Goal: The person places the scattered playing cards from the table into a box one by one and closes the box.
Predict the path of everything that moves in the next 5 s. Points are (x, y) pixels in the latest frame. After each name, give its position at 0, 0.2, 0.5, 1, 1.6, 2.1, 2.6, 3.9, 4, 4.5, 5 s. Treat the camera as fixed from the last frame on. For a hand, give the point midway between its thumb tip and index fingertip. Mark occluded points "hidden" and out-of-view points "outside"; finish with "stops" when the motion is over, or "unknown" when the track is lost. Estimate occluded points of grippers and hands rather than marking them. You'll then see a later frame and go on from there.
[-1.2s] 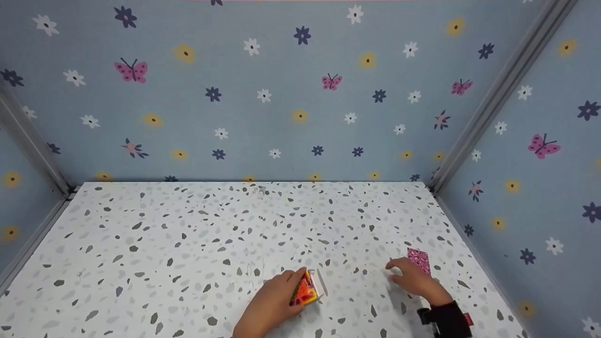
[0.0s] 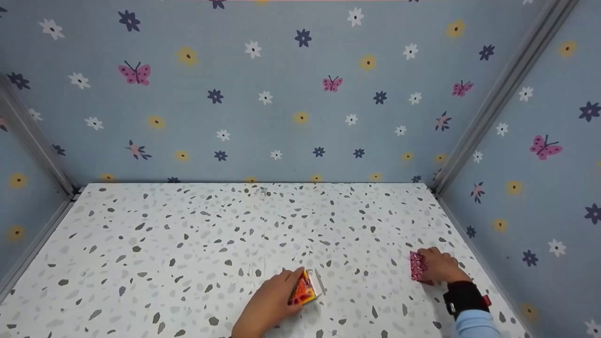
pink patterned playing cards: (420, 267) (420, 273) (418, 282) (407, 284) (372, 273) (337, 260) (325, 269) (314, 273) (313, 274) hidden hidden
right hand: (410, 260) (410, 264) (408, 269) (399, 272) (369, 253) (338, 244) (329, 253) (312, 257) (312, 257) (305, 264) (307, 269)

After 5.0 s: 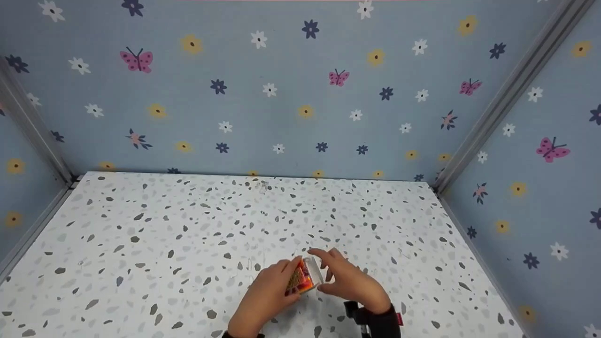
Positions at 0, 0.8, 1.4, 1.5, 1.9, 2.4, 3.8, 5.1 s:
colorful playing card box: (301, 277) (300, 278) (300, 277) (300, 276) (300, 276) (297, 276) (299, 264) hidden
left hand: (295, 271) (293, 270) (294, 268) (294, 269) (295, 269) (293, 267) (292, 255) unknown
right hand: (307, 265) (300, 260) (303, 258) (302, 259) (299, 262) (295, 262) (303, 252) unknown

